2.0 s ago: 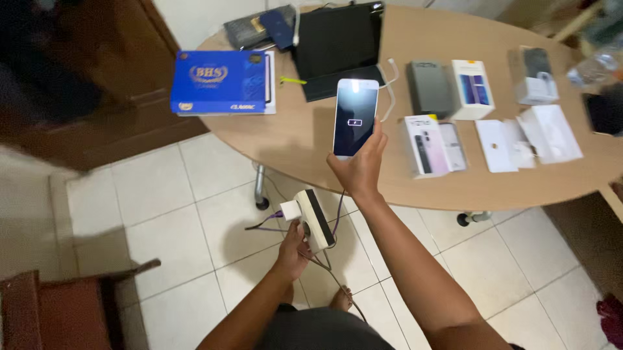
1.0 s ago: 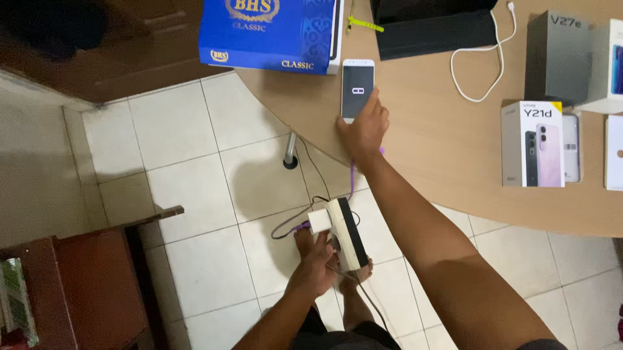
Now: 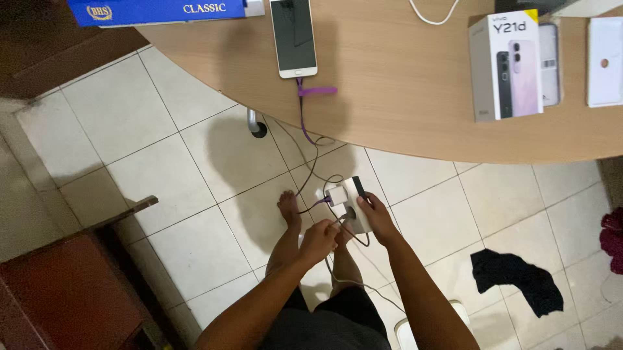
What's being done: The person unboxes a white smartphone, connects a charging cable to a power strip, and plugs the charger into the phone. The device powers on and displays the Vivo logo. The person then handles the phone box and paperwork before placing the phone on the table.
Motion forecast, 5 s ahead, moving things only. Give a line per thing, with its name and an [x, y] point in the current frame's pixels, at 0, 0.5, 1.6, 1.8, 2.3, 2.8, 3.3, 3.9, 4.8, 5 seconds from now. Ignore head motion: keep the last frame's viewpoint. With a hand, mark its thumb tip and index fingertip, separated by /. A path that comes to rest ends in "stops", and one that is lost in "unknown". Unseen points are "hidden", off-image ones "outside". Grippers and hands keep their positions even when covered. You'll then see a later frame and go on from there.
power strip with white charger: [353, 205] [317, 215] [309, 181] stops
left hand: [335, 228]/[335, 232] [319, 214]/[324, 217] [314, 193]/[311, 191] [312, 199]/[311, 194] [353, 166]/[355, 164] [589, 160]/[584, 151] outside outside outside outside
right hand: [360, 198]/[358, 195] [341, 219]/[336, 222] [312, 216]/[315, 212] [319, 220]/[319, 223] [484, 226]/[484, 203] outside outside outside outside outside

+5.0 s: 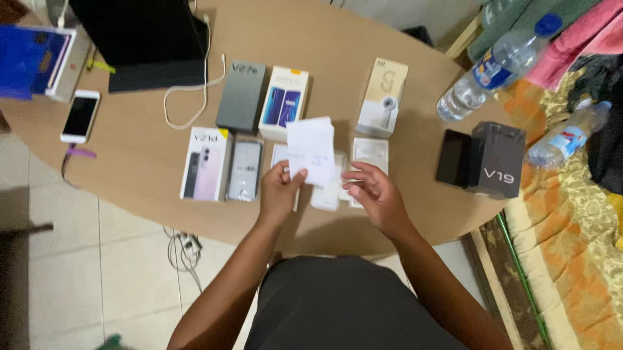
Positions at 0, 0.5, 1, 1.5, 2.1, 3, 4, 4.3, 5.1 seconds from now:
folded paper receipt: [311, 151] [308, 168] [291, 158] [309, 175] [369, 164] [373, 168] stops
translucent plastic sleeve: [328, 190] [328, 190] [328, 190] hidden hidden [336, 177] [308, 178] [308, 176] [322, 177]
left hand: [303, 173]/[302, 168] [308, 188]/[300, 160] [252, 164]/[273, 154] [306, 186]/[310, 171] [367, 176]/[365, 158] [329, 181]/[324, 177] [298, 181]/[300, 178] [297, 179]/[300, 176] [310, 176]/[311, 171]
right hand: [354, 188]/[353, 167] [322, 179]/[323, 169] [332, 169]/[328, 166] [326, 186]/[329, 172] [372, 209]/[384, 187] [377, 209]/[387, 190] [318, 186]/[316, 175] [324, 189]/[328, 170] [345, 196]/[342, 184]

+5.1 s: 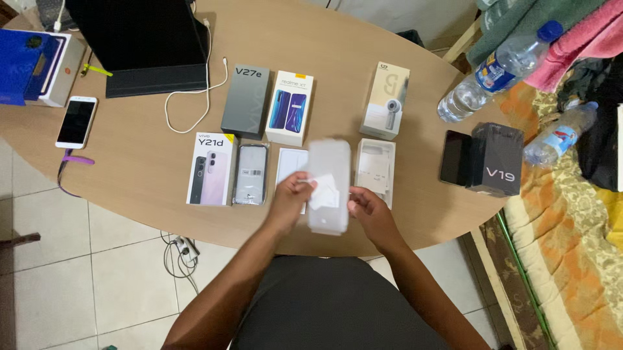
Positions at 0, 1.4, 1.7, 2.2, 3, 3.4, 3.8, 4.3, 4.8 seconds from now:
translucent plastic sleeve: [328, 186] [373, 169] [371, 168] [368, 165] [373, 166] hidden hidden hidden hidden
small white paper piece: hidden hidden hidden hidden [335, 178] [352, 195] [371, 156] [368, 144] [367, 140]
open white phone box base: [375, 173] [375, 173] [372, 168] [368, 167] [373, 165] [371, 159] stops
long fold-out vivo leaflet: hidden [344, 173] [344, 173] [344, 173] [344, 173] [344, 173] [344, 173] [344, 173] [340, 160]
left hand: [316, 184]/[317, 179] [370, 176]/[356, 154] [369, 187]/[366, 171] [363, 181]/[363, 164] [337, 190]/[328, 183] [347, 196]/[346, 192] [357, 156]/[363, 153] [360, 156]/[359, 150] [339, 190]/[323, 157]
right hand: [351, 204]/[347, 192] [376, 221]/[379, 208] [373, 214]/[378, 193] [365, 194]/[370, 179] [368, 205]/[373, 188] [356, 201]/[357, 189] [371, 167]/[374, 156] [364, 165]/[366, 150] [364, 187]/[367, 171]

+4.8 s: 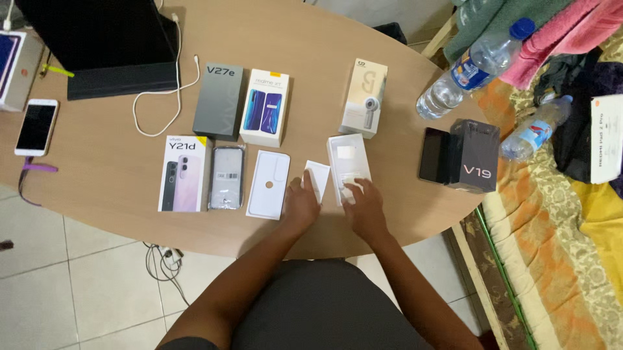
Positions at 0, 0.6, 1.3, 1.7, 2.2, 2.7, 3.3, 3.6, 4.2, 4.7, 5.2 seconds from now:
long fold-out vivo leaflet: [313, 185] [294, 225] [318, 192] [309, 187] [278, 180] [317, 211] [294, 177] [290, 193] [267, 192] [239, 191] [238, 198]
left hand: [320, 204]/[302, 170] [295, 216]/[305, 189] [266, 179]/[270, 177] [236, 182]/[237, 167] [322, 208]/[324, 193] [287, 188]/[308, 182] [240, 173]/[239, 171] [233, 191]/[235, 196] [222, 194]/[226, 195] [242, 194]/[254, 188] [249, 206]/[267, 194]
right hand: [344, 202]/[347, 186] [318, 215]/[312, 184] [355, 183]/[351, 181] [369, 178]/[362, 176] [319, 182]/[312, 165] [340, 196]/[326, 188] [357, 169]/[353, 164] [347, 188]/[347, 187] [331, 194]/[330, 192] [276, 195]/[279, 184] [257, 203]/[272, 188]

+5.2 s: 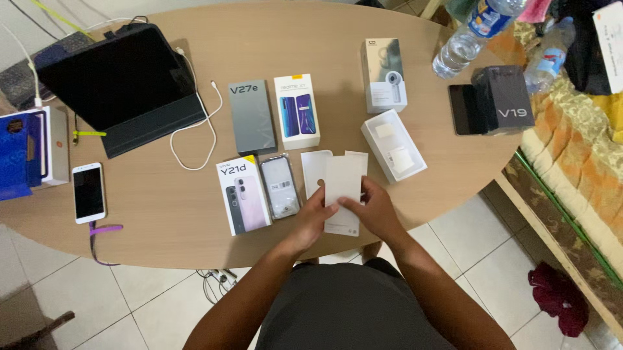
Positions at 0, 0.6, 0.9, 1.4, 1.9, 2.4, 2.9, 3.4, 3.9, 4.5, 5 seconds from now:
open white phone box base: [393, 146] [393, 146] [393, 146] [401, 146] [416, 140] [424, 143] stops
long fold-out vivo leaflet: [343, 194] [415, 194] [428, 147] [416, 140] [409, 144] stops
white folded warranty card: [358, 161] [358, 161] [358, 161] [358, 161] [372, 169] [410, 185] [383, 171] [374, 178] [369, 176] [377, 174] [399, 176]
left hand: [333, 204]/[341, 189] [392, 206]/[385, 196] [403, 157]/[394, 143] [409, 160]/[395, 148] [376, 188]/[362, 169] [384, 183]/[387, 180] [357, 178]/[345, 159] [373, 186]/[365, 197] [337, 184]/[335, 197] [344, 179]/[338, 195] [388, 194]/[392, 176]
right hand: [342, 198]/[347, 182] [412, 196]/[414, 178] [426, 166]/[423, 152] [411, 165]/[403, 150] [434, 172]/[429, 153] [427, 183]/[422, 153] [391, 168]/[389, 149] [377, 185]/[374, 161] [388, 159]/[379, 142] [390, 158]/[395, 137] [397, 173]/[391, 157]

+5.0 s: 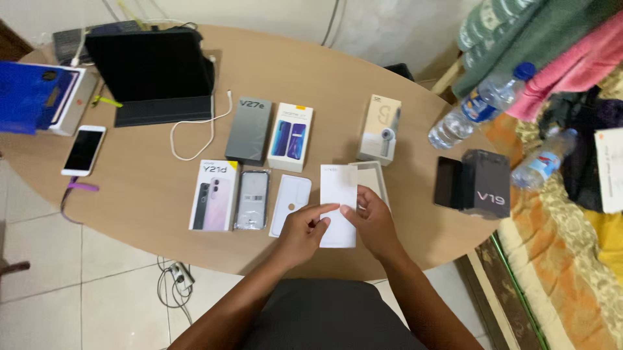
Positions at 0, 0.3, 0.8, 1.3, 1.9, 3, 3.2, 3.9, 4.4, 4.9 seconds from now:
open white phone box base: [371, 187] [367, 197] [370, 196] [359, 198] [362, 191] [333, 215] [334, 216] [335, 215] [323, 216] [325, 218]
white folded warranty card: [338, 205] [346, 209] [371, 197] [367, 199] [367, 199] hidden hidden hidden hidden hidden
white box insert with round hole: [290, 205] [290, 205] [290, 205] [301, 201] [334, 210] [333, 211] [334, 214] [335, 212] [325, 215] [325, 215]
phone in plastic wrap: [252, 199] [252, 199] [252, 199] [252, 199] [252, 199] [252, 199] [252, 199] [252, 199] [263, 207] [323, 213]
left hand: [328, 221]/[337, 205] [340, 219]/[342, 205] [361, 210]/[364, 199] [317, 224]/[309, 219] [350, 251]/[347, 250] [327, 247]/[329, 239] [329, 235]/[328, 217] [330, 228]/[328, 205] [278, 227]/[267, 207] [333, 237]/[323, 211]
right hand: [346, 206]/[348, 191] [378, 219]/[390, 202] [384, 229]/[383, 208] [378, 229]/[375, 207] [356, 232]/[350, 220] [345, 223]/[352, 204] [340, 222]/[349, 201] [333, 225]/[340, 204] [331, 239]/[347, 213] [322, 264]/[340, 220]

